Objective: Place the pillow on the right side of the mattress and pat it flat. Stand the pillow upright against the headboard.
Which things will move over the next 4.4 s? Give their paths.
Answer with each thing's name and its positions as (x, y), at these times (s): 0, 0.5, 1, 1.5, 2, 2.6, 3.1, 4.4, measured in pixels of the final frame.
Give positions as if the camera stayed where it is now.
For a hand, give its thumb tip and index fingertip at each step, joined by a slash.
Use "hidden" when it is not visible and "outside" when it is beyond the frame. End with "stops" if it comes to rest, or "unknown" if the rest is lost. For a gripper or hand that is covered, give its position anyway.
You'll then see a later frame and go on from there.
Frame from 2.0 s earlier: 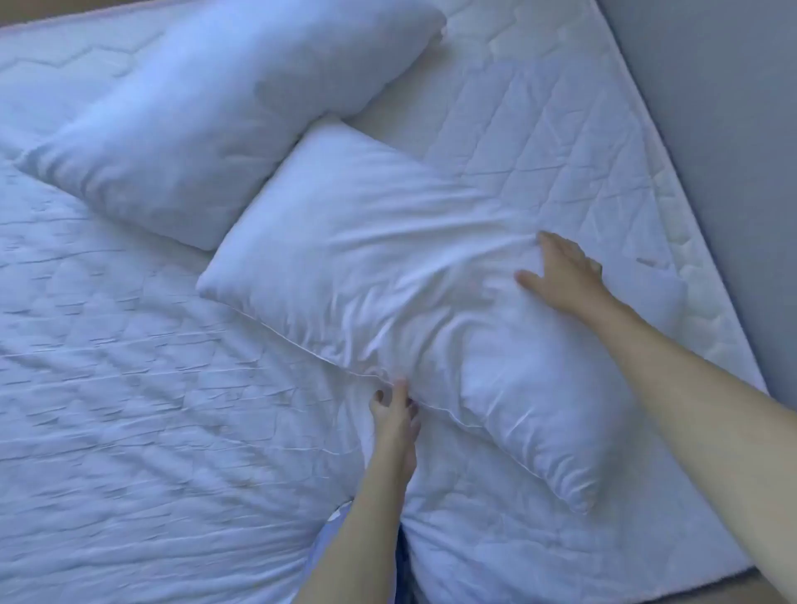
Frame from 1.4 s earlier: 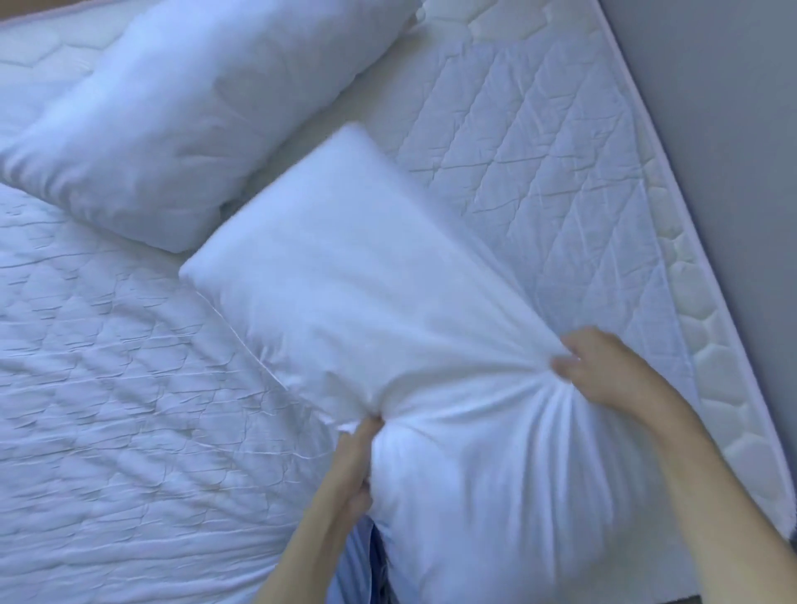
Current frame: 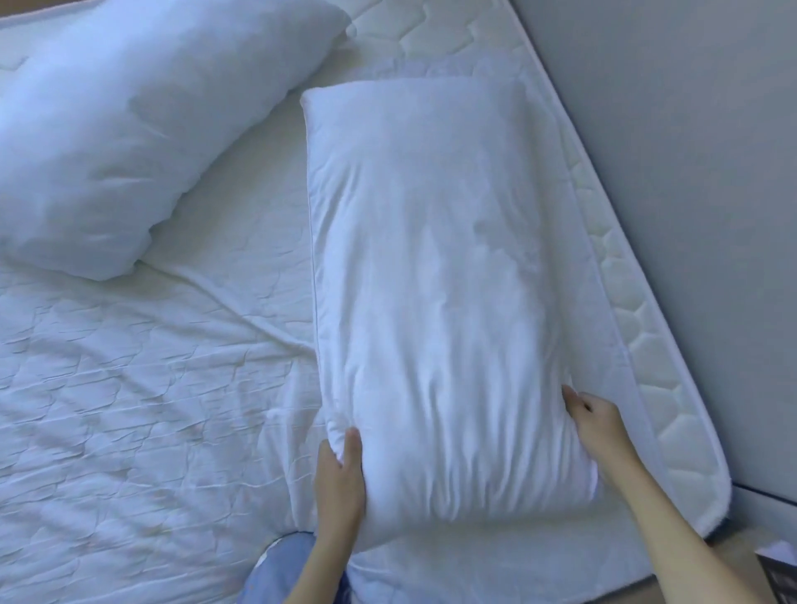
white pillow: (442, 305) (455, 325) (460, 320) (461, 273) (456, 273) (477, 284) (480, 308) outside
left hand: (350, 429)/(354, 436) (377, 470)/(356, 451) (504, 350)/(510, 312) (498, 251)/(512, 219) (496, 249)/(515, 217) (553, 286)/(564, 268) (577, 259)/(574, 247) outside
right hand: (564, 382)/(572, 425) (598, 398)/(602, 382) (564, 400)/(585, 371) (517, 342)/(537, 313) (515, 338)/(537, 310) (544, 330)/(569, 304) (622, 398)/(608, 407) outside

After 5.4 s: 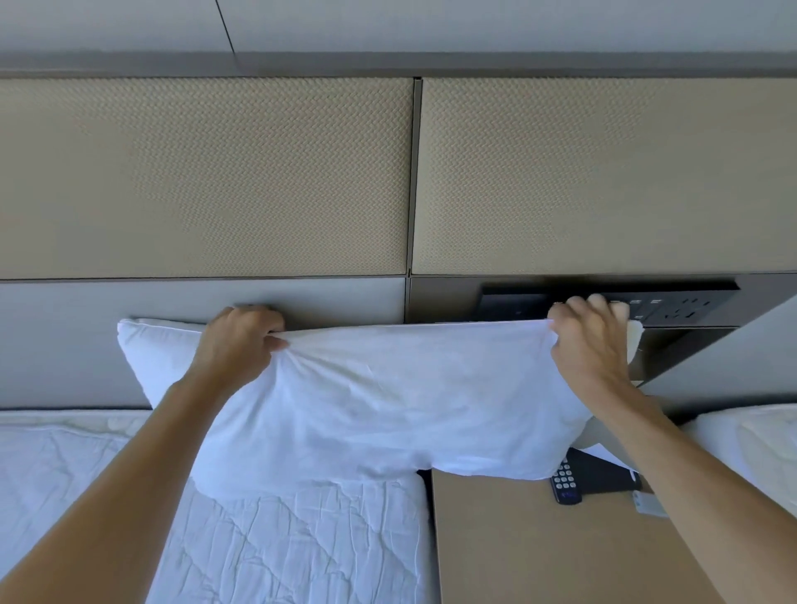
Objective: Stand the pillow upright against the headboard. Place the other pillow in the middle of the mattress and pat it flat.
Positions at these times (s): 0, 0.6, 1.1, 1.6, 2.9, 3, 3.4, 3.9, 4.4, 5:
white pillow: (386, 401) (387, 402) (382, 368) stops
left hand: (269, 346)/(258, 347) (221, 331)/(215, 331) (264, 308)/(249, 276) unknown
right hand: (587, 348)/(569, 339) (580, 332)/(579, 334) (508, 288)/(510, 278) unknown

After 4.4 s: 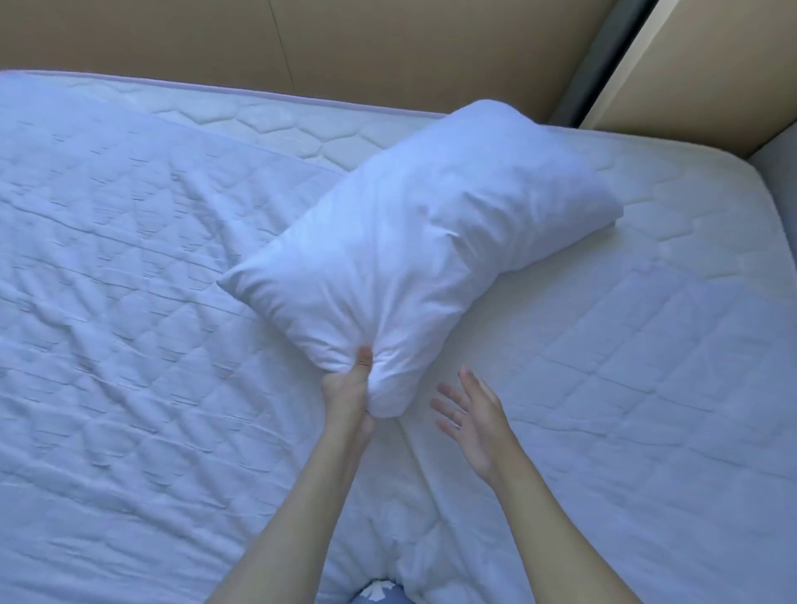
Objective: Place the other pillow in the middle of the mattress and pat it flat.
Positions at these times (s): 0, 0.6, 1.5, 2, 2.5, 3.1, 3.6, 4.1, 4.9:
white pillow: (423, 243) (488, 399) (480, 388) (476, 401) (479, 393) (473, 350) (478, 384) (470, 373) (581, 402)
left hand: (371, 349)/(371, 354) (407, 504)/(405, 504) (408, 415)/(379, 403) (388, 394)/(374, 363) (442, 354)/(437, 320) (491, 326)/(499, 295) (471, 451)/(477, 411) (596, 375)/(637, 376) unknown
right hand: (458, 366)/(448, 370) (596, 533)/(596, 537) (571, 467)/(569, 471) (597, 449)/(606, 439) (591, 393)/(613, 379) (510, 328)/(523, 299) (493, 447)/(507, 412) (568, 478)/(583, 480) (733, 545)/(728, 541)

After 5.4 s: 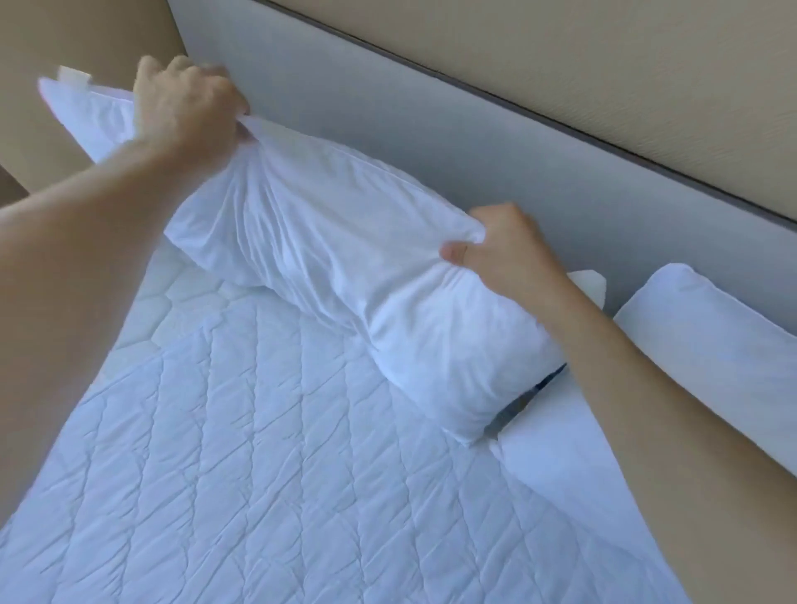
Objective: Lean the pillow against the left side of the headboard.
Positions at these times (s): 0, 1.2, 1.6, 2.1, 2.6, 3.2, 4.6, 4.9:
white pillow: (342, 255) (424, 283) (424, 283) (400, 254) (348, 224) (378, 251) (358, 239) (349, 226)
left hand: (234, 125)/(223, 128) (330, 388)/(313, 358) (328, 387)/(311, 359) (272, 259)/(285, 273) (244, 205)/(251, 217) (370, 364)/(385, 371) (265, 284)/(288, 276) (291, 270)/(293, 265)
right hand: (443, 246)/(478, 252) (368, 399)/(368, 364) (368, 400)/(367, 366) (318, 113)/(325, 101) (286, 110)/(300, 107) (384, 217)/(413, 208) (270, 161)/(289, 147) (269, 138)/(286, 144)

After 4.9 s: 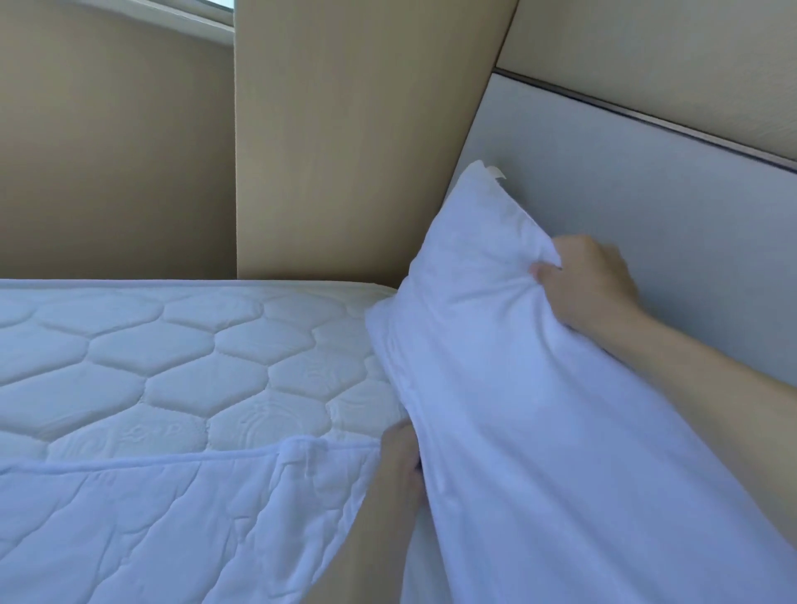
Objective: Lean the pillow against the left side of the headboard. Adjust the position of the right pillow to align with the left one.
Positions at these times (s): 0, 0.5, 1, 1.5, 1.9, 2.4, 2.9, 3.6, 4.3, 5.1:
white pillow: (548, 417) (560, 419) (616, 497) (600, 491) (647, 535) (659, 561) stops
left hand: (437, 432)/(443, 426) (399, 436)/(391, 424) outside outside outside outside outside outside unknown
right hand: (541, 260)/(562, 278) (606, 262)/(614, 251) (671, 323)/(722, 346) outside outside unknown

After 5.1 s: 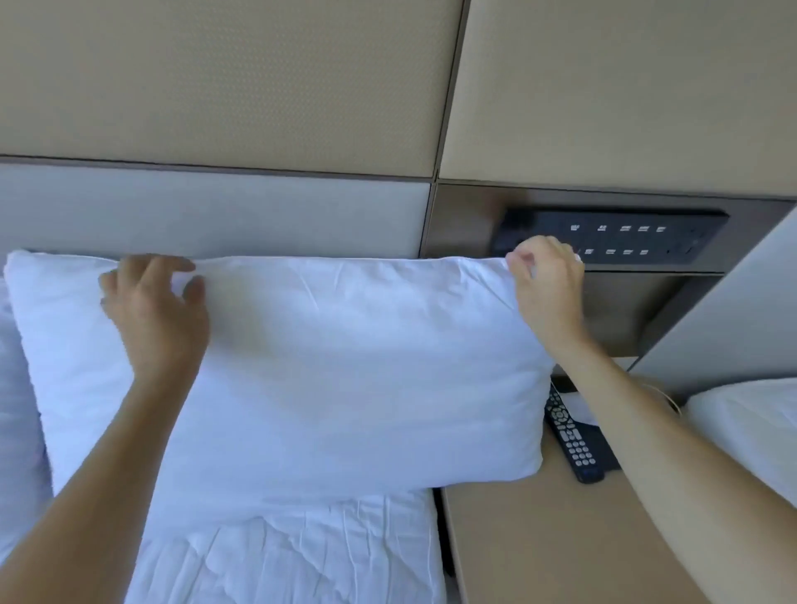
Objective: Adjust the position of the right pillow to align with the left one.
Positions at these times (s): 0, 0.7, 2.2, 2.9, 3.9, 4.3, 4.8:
white pillow: (305, 380) (312, 358) (278, 369) (191, 419) (272, 410) (296, 399) (308, 393)
left hand: (188, 286)/(195, 276) (213, 521)/(204, 516) (85, 545)/(58, 565) (54, 545)/(61, 546) (89, 561)/(87, 566) (123, 556)/(116, 559) (238, 282)/(232, 262)
right hand: (520, 261)/(519, 272) (513, 464)/(517, 463) (204, 450)/(177, 439) (40, 284)/(66, 277) (261, 293)/(267, 296) (314, 270)/(327, 274) (472, 283)/(468, 275)

